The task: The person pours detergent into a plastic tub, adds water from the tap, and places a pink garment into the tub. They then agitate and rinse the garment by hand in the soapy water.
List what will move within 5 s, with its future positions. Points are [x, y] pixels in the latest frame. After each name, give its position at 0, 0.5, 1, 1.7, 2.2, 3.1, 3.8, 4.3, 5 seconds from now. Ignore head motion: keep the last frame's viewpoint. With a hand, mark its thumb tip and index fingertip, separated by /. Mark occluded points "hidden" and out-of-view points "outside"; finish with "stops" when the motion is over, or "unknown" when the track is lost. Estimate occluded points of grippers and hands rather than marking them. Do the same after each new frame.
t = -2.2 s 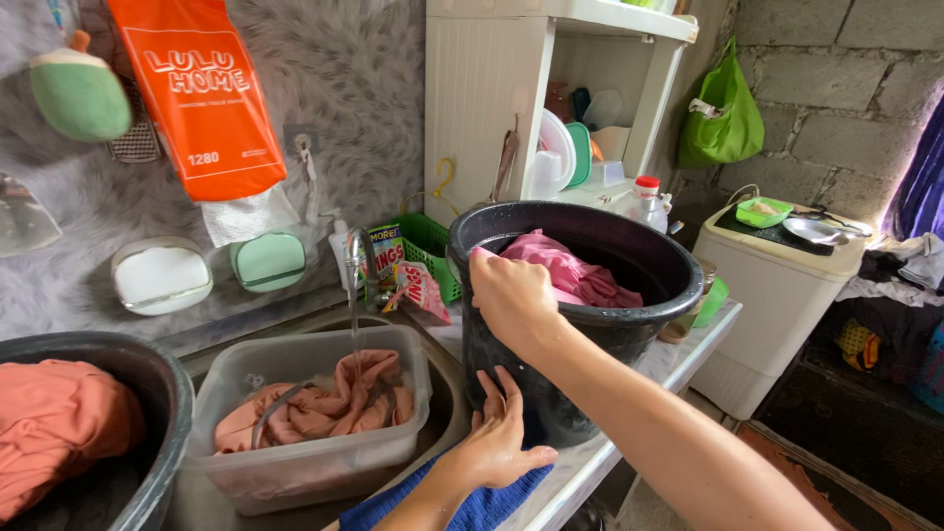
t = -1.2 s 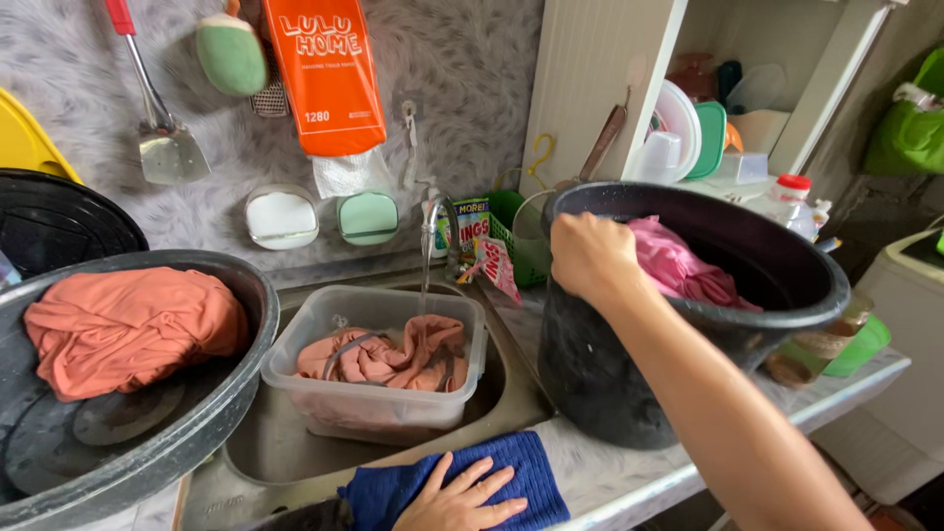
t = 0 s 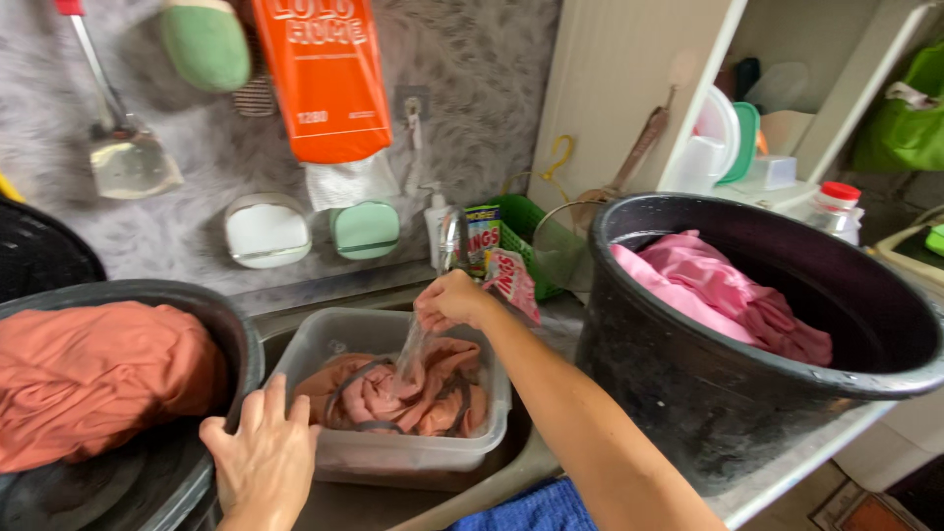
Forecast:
salmon-pink garment with grey trim: [395, 392] [395, 396] [370, 394] [375, 405] [383, 396] [390, 419] [371, 398] [370, 400] [402, 364]
curved chrome faucet: [453, 236] [453, 236] [453, 236] [434, 239] [439, 225] stops
left hand: [319, 428]/[308, 403] [442, 460]/[432, 447] [439, 432]/[438, 422] [427, 375]/[423, 383] [367, 426]/[353, 434] [384, 401]/[374, 415] [357, 331]/[355, 312] [367, 438]/[373, 416] [370, 357]/[377, 344]
right hand: [422, 307]/[420, 304] [462, 327]/[458, 321] [438, 335]/[434, 329] [439, 289]/[442, 287] [463, 286]/[465, 276] [411, 423]/[405, 425] [427, 347]/[416, 337] [397, 435]/[389, 429] [438, 311]/[440, 294]

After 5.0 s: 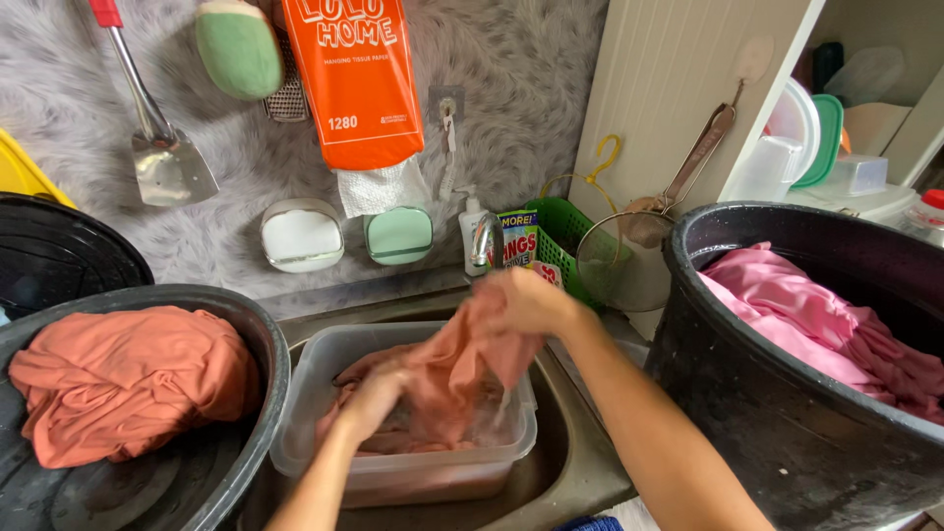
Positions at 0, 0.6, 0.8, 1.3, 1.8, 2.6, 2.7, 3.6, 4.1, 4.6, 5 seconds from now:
salmon-pink garment with grey trim: [443, 376] [404, 420] [417, 401] [420, 398] [406, 393] [411, 409] [413, 410] [415, 379] [408, 407] [406, 387] [418, 391]
curved chrome faucet: [485, 239] [485, 239] [485, 239] [455, 207] [464, 213] stops
left hand: [410, 366]/[417, 352] [391, 339]/[413, 344] [394, 332]/[419, 336] [411, 355]/[414, 346] [344, 321]/[382, 315] [398, 394]/[393, 397] [397, 430]/[388, 430] [380, 304]/[394, 314] [411, 327]/[423, 341] [362, 319]/[399, 325] [392, 313]/[403, 311]
right hand: [482, 323]/[485, 304] [387, 362]/[394, 375] [434, 316]/[430, 329] [418, 233]/[416, 232] [394, 325]/[399, 322] [449, 374]/[444, 369] [465, 432]/[457, 429] [417, 328]/[415, 325] [375, 337]/[386, 329] [440, 275]/[444, 270] [387, 314]/[398, 324]

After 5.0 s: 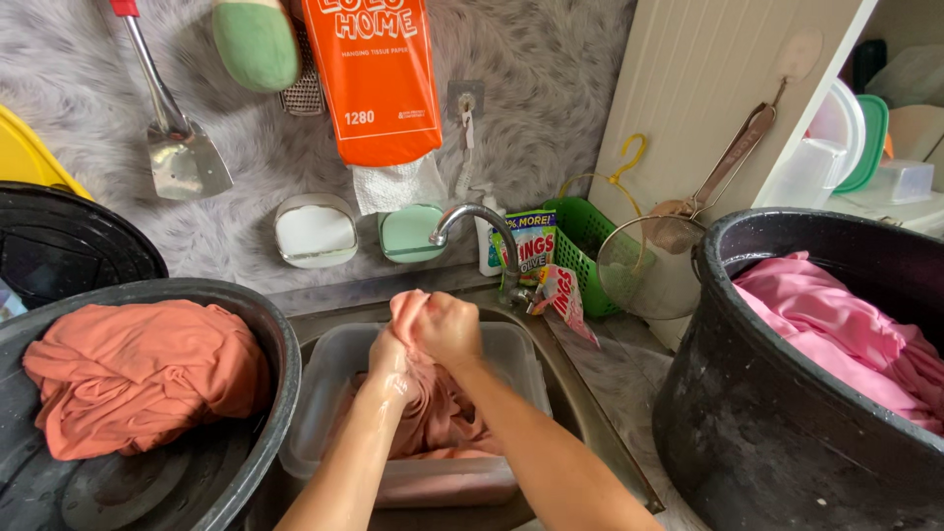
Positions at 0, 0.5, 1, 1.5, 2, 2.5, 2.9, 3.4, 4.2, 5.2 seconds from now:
salmon-pink garment with grey trim: [428, 395] [417, 417] [424, 392] [430, 325] [426, 412] [429, 408] [427, 410] [437, 413] stops
pink Wings detergent sachet: [563, 298] [563, 298] [563, 298] [563, 298] [563, 298] [563, 298] [563, 298] [481, 305] [449, 305] [409, 321]
left hand: [403, 313]/[414, 311] [400, 394]/[395, 377] [398, 356]/[406, 331] [340, 230]/[368, 229] [408, 324]/[413, 337] [401, 317]/[425, 331] [413, 383]/[403, 376] [457, 328]/[448, 317] [344, 305]/[378, 304] [356, 309]/[376, 311]
right hand: [399, 314]/[409, 326] [464, 421]/[453, 402] [426, 323]/[419, 323] [465, 194]/[476, 201] [413, 320]/[415, 331] [380, 335]/[405, 355] [565, 324]/[588, 315] [523, 269]/[528, 254] [468, 277]/[469, 284] [424, 297]/[423, 288]

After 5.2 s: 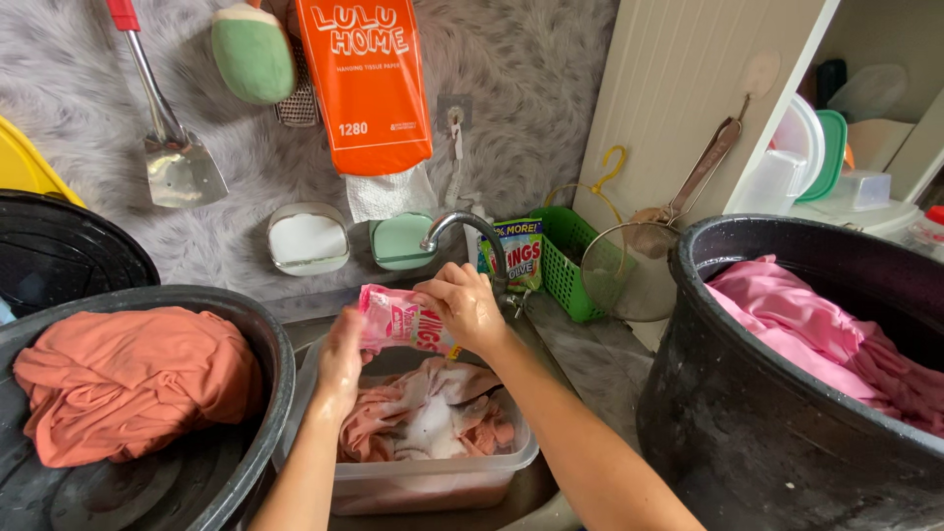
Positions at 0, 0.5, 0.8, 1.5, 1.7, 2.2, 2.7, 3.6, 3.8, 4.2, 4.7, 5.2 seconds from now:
pink Wings detergent sachet: [406, 320] [412, 302] [407, 293] [417, 302] [431, 302] [423, 337] [420, 319] [419, 313] [418, 312] [415, 303] [419, 305] [402, 288]
left hand: [353, 312]/[372, 314] [363, 309]/[374, 305] [368, 307]/[377, 302] [420, 312]/[400, 301] [432, 322]/[432, 318] [403, 323]/[402, 326] [410, 300]/[400, 307] [408, 311]/[414, 313] [405, 305]/[415, 310] [406, 310]/[408, 315] [414, 323]/[419, 327] [418, 306]/[418, 300]
right hand: [419, 299]/[418, 290] [452, 307]/[456, 285] [456, 313]/[467, 278] [425, 339]/[434, 331] [432, 341]/[439, 339] [506, 286]/[512, 287] [443, 293]/[437, 297] [418, 296]/[412, 286] [415, 288]/[411, 282] [422, 280]/[420, 273] [417, 283]/[426, 270] [435, 304]/[437, 292]

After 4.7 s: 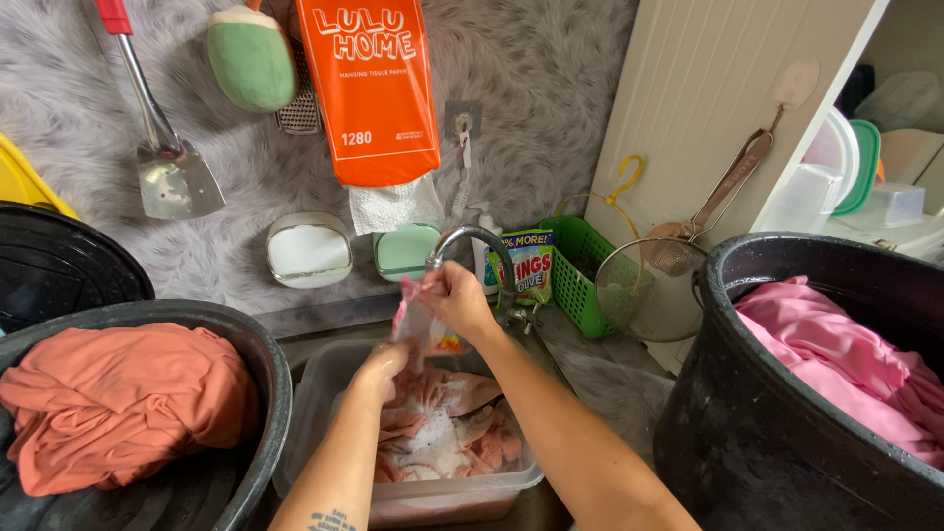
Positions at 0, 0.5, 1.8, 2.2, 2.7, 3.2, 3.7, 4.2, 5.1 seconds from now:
pink Wings detergent sachet: [422, 322] [405, 305] [411, 324] [413, 324] [416, 335] [412, 327] [417, 301] [462, 303] [561, 233]
left hand: [417, 338]/[422, 342] [421, 321]/[421, 314] [411, 340]/[410, 336] [406, 327]/[412, 335] [407, 318]/[403, 329] [410, 333]/[414, 332] [413, 310]/[425, 303] [434, 350]/[442, 352] [424, 338]/[425, 328]
right hand: [420, 298]/[430, 284] [438, 320]/[441, 308] [421, 307]/[425, 297] [421, 309]/[423, 303] [421, 329]/[425, 341] [422, 313]/[424, 311] [435, 298]/[434, 282] [467, 292]/[479, 291] [523, 269]/[523, 268]

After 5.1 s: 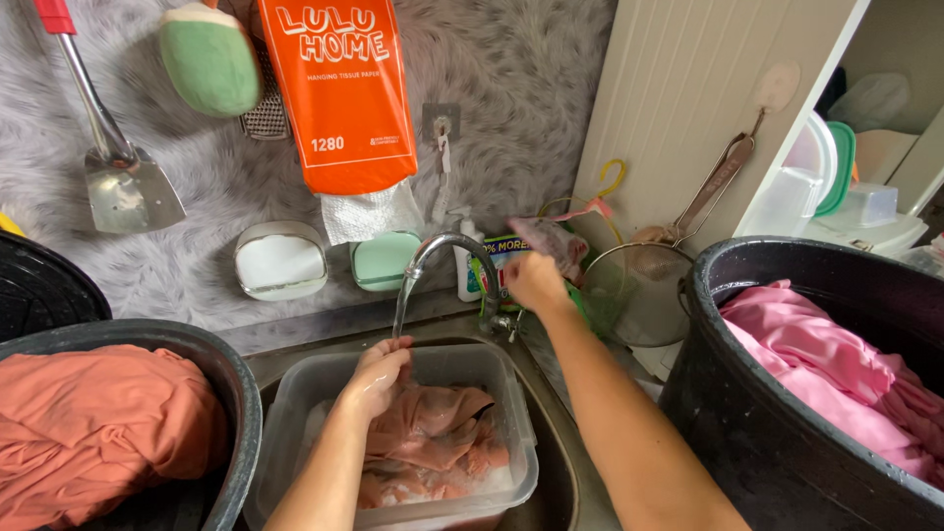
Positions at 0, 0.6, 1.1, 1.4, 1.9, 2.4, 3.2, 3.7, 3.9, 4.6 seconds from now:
salmon-pink garment with grey trim: [428, 445] [430, 447] [405, 465] [417, 448] [418, 464] [409, 475] [404, 468] [392, 474] [409, 459] [427, 469]
pink Wings detergent sachet: [552, 243] [573, 262] stops
left hand: [410, 352]/[411, 340] [385, 476]/[385, 435] [408, 469]/[424, 444] [373, 424]/[382, 407] [376, 430]/[380, 417] [397, 396]/[403, 401] [400, 384]/[402, 396] [376, 367]/[387, 380] [364, 363]/[378, 377] [363, 366]/[386, 371]
right hand: [512, 278]/[512, 277] [472, 382]/[465, 373] [393, 474]/[395, 465] [395, 384]/[392, 378] [450, 423]/[442, 395] [416, 430]/[414, 408] [372, 403]/[378, 412] [350, 376]/[360, 399] [346, 384]/[354, 401] [358, 375]/[367, 395]

